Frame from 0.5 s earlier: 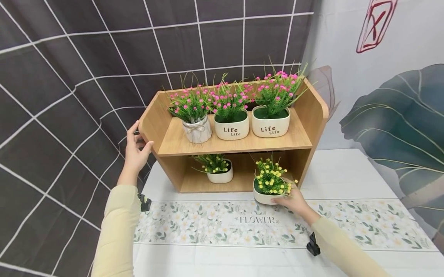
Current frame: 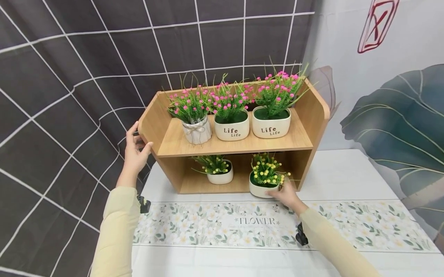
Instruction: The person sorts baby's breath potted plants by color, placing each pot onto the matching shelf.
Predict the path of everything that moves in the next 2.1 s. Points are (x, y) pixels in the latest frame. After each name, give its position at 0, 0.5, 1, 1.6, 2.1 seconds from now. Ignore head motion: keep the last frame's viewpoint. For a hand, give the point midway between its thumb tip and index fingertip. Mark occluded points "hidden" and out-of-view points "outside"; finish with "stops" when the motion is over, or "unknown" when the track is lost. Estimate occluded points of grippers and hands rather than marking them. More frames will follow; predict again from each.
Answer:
white pot with yellow flowers: (264, 181) (262, 176) (259, 172) (258, 169) hidden
right hand: (275, 184) (270, 180) (267, 174) (266, 170) unknown

